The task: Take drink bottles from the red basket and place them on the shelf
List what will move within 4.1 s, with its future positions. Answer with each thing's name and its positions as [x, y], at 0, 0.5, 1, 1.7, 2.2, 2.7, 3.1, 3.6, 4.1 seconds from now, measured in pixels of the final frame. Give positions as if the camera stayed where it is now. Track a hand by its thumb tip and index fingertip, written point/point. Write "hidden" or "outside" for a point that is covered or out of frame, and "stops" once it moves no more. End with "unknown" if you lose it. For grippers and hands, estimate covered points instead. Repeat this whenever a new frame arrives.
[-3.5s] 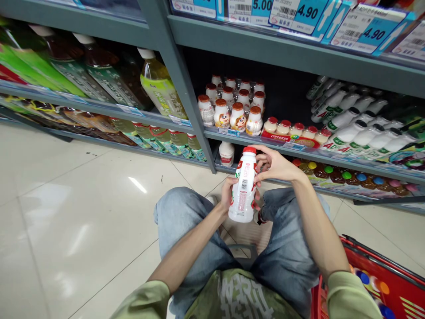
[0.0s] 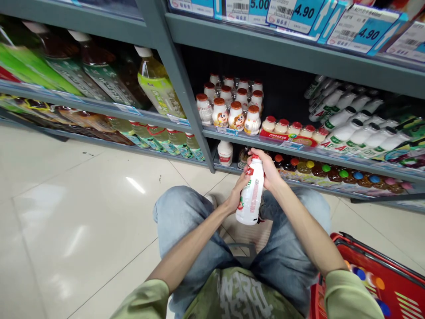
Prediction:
white AD drink bottle with red cap: [250, 190] [250, 189] [249, 189] [250, 191] [250, 192] [251, 191] [251, 189] [252, 190] [247, 178]

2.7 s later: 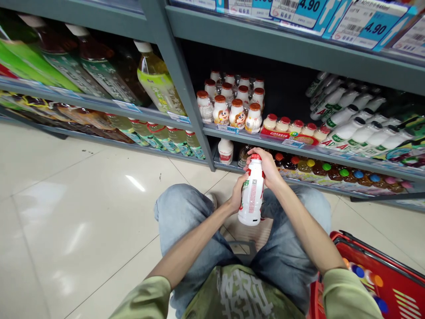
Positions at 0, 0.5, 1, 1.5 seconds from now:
white AD drink bottle with red cap: [252, 190] [252, 187] [253, 188] [248, 176]
left hand: [248, 171]/[258, 184] [251, 172]/[256, 175] [254, 174]/[256, 171] [240, 160]/[247, 168]

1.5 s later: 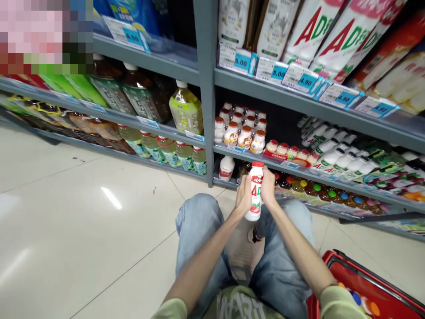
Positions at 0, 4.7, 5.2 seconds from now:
white AD drink bottle with red cap: [254, 191] [350, 76] [350, 76]
left hand: [248, 176]/[253, 183] [257, 215]/[254, 214] [256, 218]/[255, 213]
right hand: [265, 167]/[259, 175] outside [334, 290]/[337, 292]

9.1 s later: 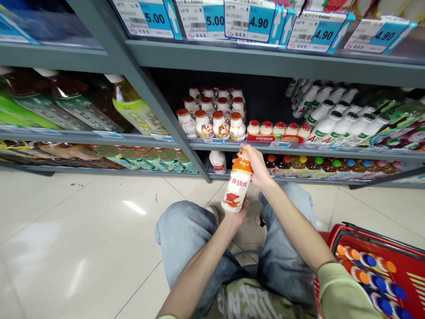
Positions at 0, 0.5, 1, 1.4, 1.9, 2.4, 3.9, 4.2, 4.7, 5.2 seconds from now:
cream drink bottle with orange cap: [238, 182] [238, 181] [239, 182] [241, 180] [252, 179] stops
left hand: [235, 192]/[233, 196] [235, 192]/[233, 196] [235, 192]/[233, 196] [238, 190]/[238, 192] [243, 191]/[255, 195] [239, 189]/[249, 194] [246, 190]/[246, 189] [252, 192]/[246, 186] [249, 189]/[246, 188] [249, 188]/[246, 188]
right hand: [240, 143]/[242, 151] [239, 144]/[241, 150] [240, 144]/[243, 151] [243, 143]/[246, 149] [259, 142]/[258, 148] [257, 143]/[257, 149] [254, 146]/[256, 145] [247, 151]/[255, 144] [250, 148]/[255, 145] [252, 150]/[255, 146]

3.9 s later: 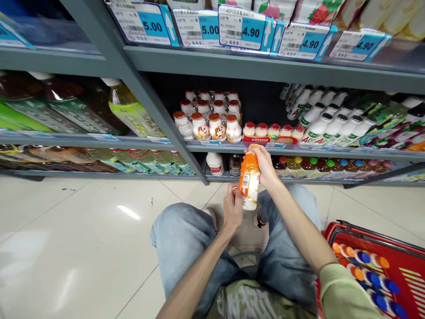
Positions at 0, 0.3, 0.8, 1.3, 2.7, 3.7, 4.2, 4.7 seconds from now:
cream drink bottle with orange cap: [250, 180] [249, 179] [248, 179] [249, 179] [248, 181] [249, 181] [249, 182] [242, 183]
left hand: [242, 190]/[242, 190] [248, 192]/[242, 187] [246, 190]/[243, 188] [245, 188]/[243, 189] [235, 187]/[243, 184] [237, 188]/[244, 184] [236, 188]/[243, 186] [239, 192]/[251, 197]

